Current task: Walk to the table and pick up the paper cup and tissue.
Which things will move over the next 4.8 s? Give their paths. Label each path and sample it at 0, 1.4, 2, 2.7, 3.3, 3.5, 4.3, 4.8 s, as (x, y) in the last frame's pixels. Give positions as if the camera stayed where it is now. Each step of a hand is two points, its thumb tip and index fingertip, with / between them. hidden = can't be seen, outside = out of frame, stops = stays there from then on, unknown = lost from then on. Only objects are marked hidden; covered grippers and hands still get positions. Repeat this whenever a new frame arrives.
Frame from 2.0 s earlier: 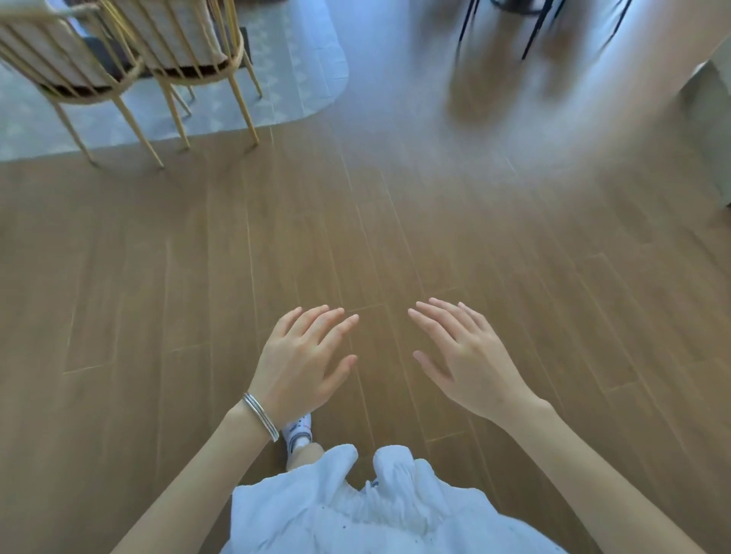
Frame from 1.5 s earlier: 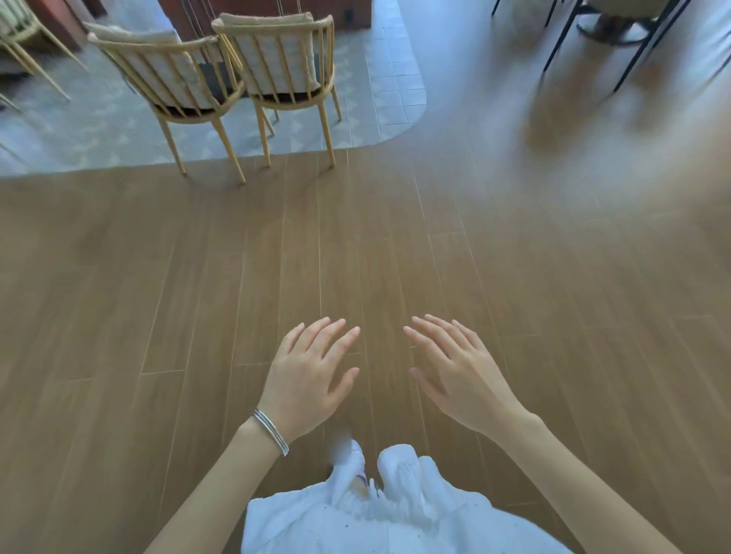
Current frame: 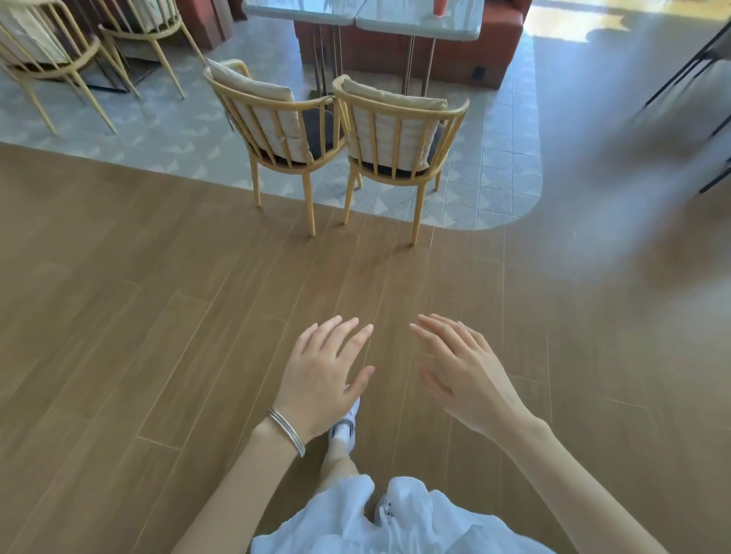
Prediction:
left hand: (369, 363)/(365, 330) (497, 89)/(493, 83) (504, 59)/(500, 56) (516, 14)/(509, 17) outside outside outside outside
right hand: (422, 364)/(413, 325) (530, 94)/(524, 87) (534, 58)/(529, 55) (533, 13)/(529, 12) outside outside outside outside

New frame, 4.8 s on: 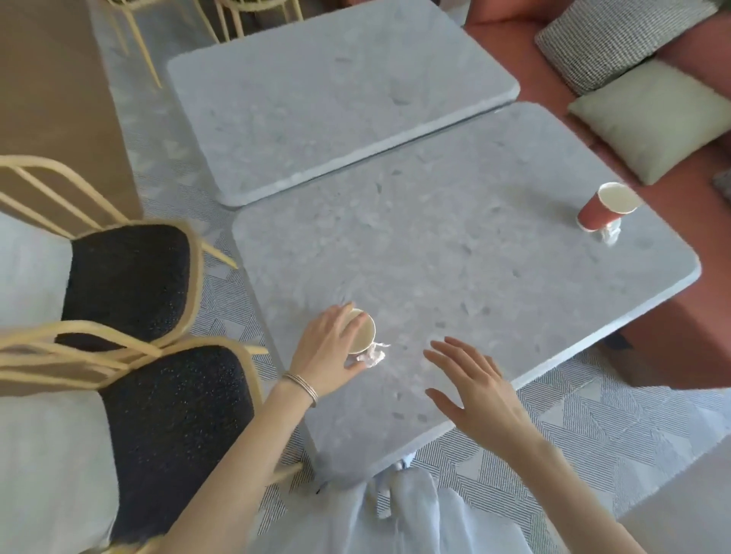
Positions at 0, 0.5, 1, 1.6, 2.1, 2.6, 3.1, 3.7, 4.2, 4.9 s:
red paper cup: (359, 332) (355, 330) (414, 311) (600, 296) (651, 207) (634, 186) (604, 206) (593, 263) (547, 321) (409, 408)
crumpled white tissue: (611, 232) (611, 232) (611, 232) (611, 232) (611, 232) (611, 232) (611, 232) (599, 243) (559, 275) (423, 345)
left hand: (363, 366)/(361, 321) (365, 351)/(351, 308) (416, 341)/(420, 284) (618, 323)/(612, 270) (672, 228)/(661, 179) (647, 210)/(643, 162) (625, 221)/(602, 185) (617, 266)/(581, 244) (576, 335)/(546, 299) (436, 419)/(399, 391)
right hand: (426, 386)/(426, 352) (425, 371)/(426, 338) (486, 350)/(490, 318) (682, 336)/(671, 304) (701, 281)/(704, 250) (695, 229)/(694, 202) (655, 225)/(646, 201) (607, 249)/(601, 244) (567, 277)/(555, 274) (431, 341)/(418, 344)

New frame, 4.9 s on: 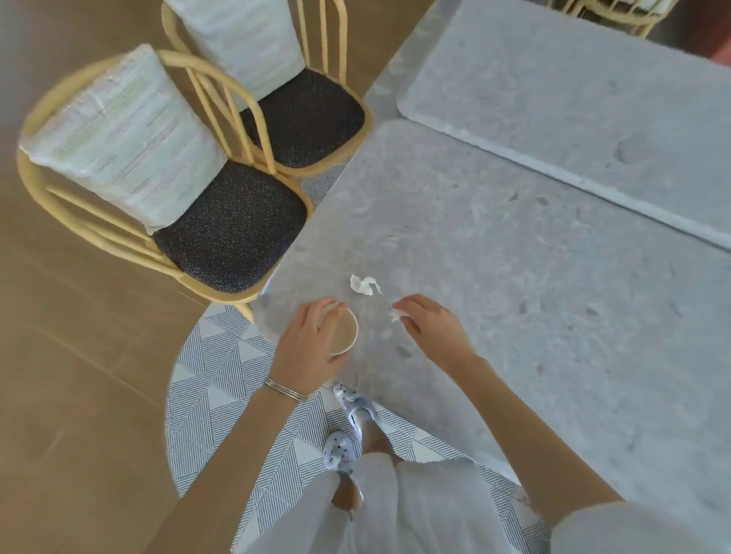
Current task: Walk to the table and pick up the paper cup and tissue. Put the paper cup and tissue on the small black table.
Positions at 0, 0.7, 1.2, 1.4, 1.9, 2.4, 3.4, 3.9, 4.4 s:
red paper cup: (339, 330) (325, 298) (296, 314) (263, 336) outside outside outside outside outside
crumpled white tissue: (399, 314) (371, 291) (354, 317) (324, 318) (57, 487) outside outside outside outside
crumpled white tissue: (364, 286) (358, 285) (346, 305) (316, 308) (47, 489) outside outside outside outside
left hand: (345, 359)/(343, 307) (342, 315)/(325, 275) (310, 331)/(293, 289) (284, 360)/(258, 311) outside outside outside unknown
right hand: (408, 318)/(397, 309) (365, 293)/(364, 273) (361, 310)/(352, 303) (329, 310)/(321, 303) (70, 490)/(36, 490) outside outside outside outside

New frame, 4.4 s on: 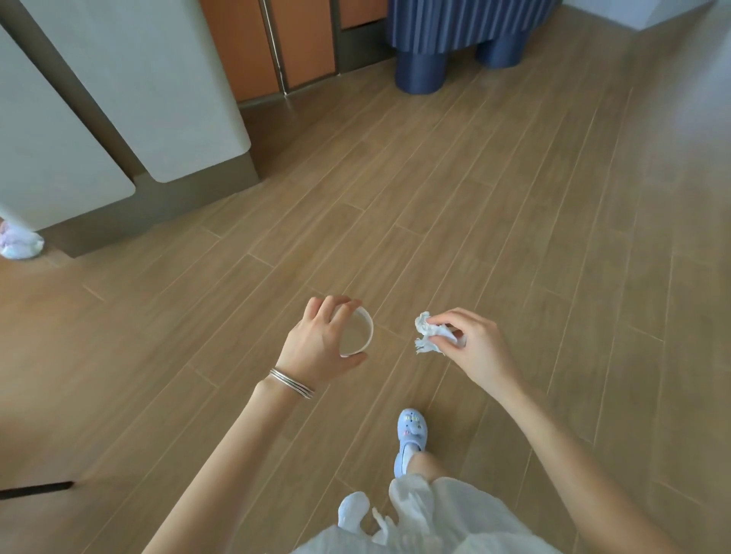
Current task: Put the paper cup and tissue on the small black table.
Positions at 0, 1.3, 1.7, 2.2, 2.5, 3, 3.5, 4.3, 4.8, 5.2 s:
red paper cup: (353, 330) (415, 70) (422, 39) (424, 7) outside outside outside outside outside outside
crumpled white tissue: (434, 339) (453, 68) (460, 33) outside outside outside outside outside outside outside
crumpled white tissue: (424, 323) (448, 63) (456, 30) outside outside outside outside outside outside outside
left hand: (365, 359)/(358, 305) (419, 88)/(417, 58) (428, 52)/(422, 29) (430, 17)/outside outside outside outside outside outside outside
right hand: (433, 338)/(432, 328) (452, 68)/(453, 66) (459, 36)/(460, 30) outside outside outside outside outside outside outside

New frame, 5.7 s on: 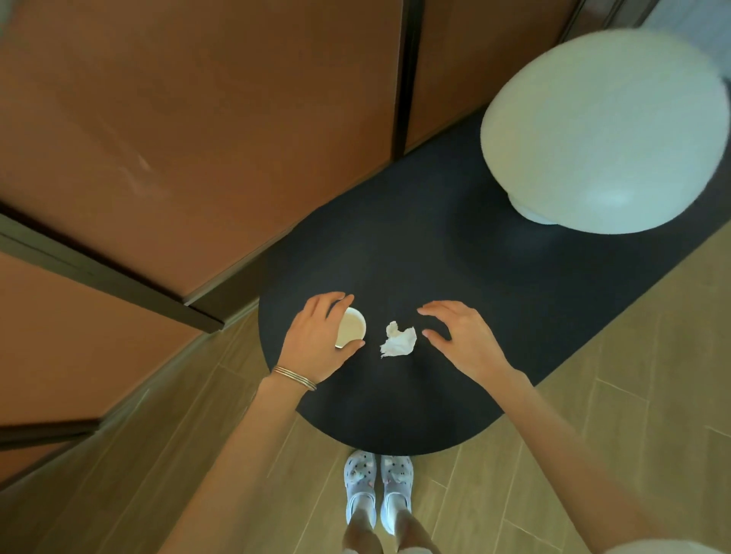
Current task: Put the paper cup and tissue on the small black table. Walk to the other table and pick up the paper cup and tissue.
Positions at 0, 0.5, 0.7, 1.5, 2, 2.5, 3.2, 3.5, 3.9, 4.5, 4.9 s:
left hand: (361, 340)/(349, 295) (404, 415)/(411, 359) (410, 471)/(436, 416) outside unknown
right hand: (425, 331)/(420, 309) (467, 421)/(485, 367) (468, 512)/(502, 465) outside unknown

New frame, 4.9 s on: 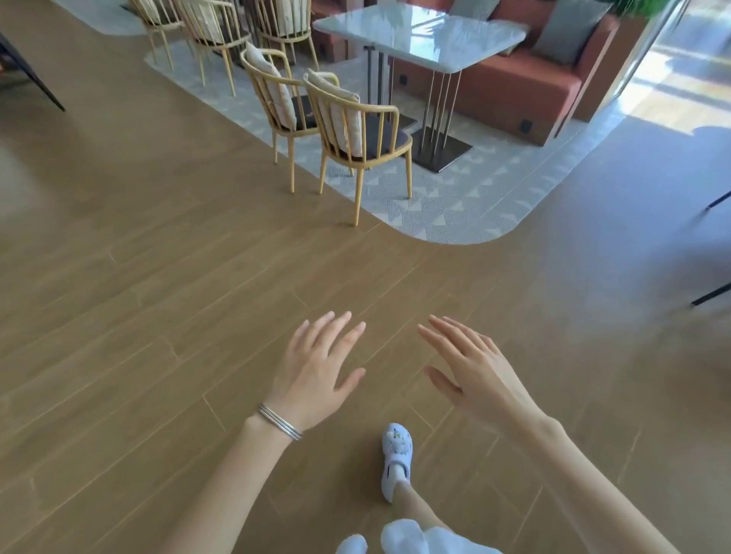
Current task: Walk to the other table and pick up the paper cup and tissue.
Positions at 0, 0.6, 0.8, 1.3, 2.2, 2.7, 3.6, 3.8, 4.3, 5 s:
left hand: (361, 366)/(356, 329) (376, 177)/(369, 163) (360, 164)/(355, 152) (311, 94)/(309, 87) (263, 55)/(258, 53) (236, 43)/(234, 42) (202, 14)/(202, 14) (198, 4)/(198, 5) outside outside
right hand: (427, 367)/(423, 326) (417, 173)/(413, 146) (396, 164)/(393, 141) (339, 97)/(334, 78) (283, 58)/(275, 45) (256, 46)/(250, 37) (221, 18)/(217, 12) (219, 9)/outside outside outside

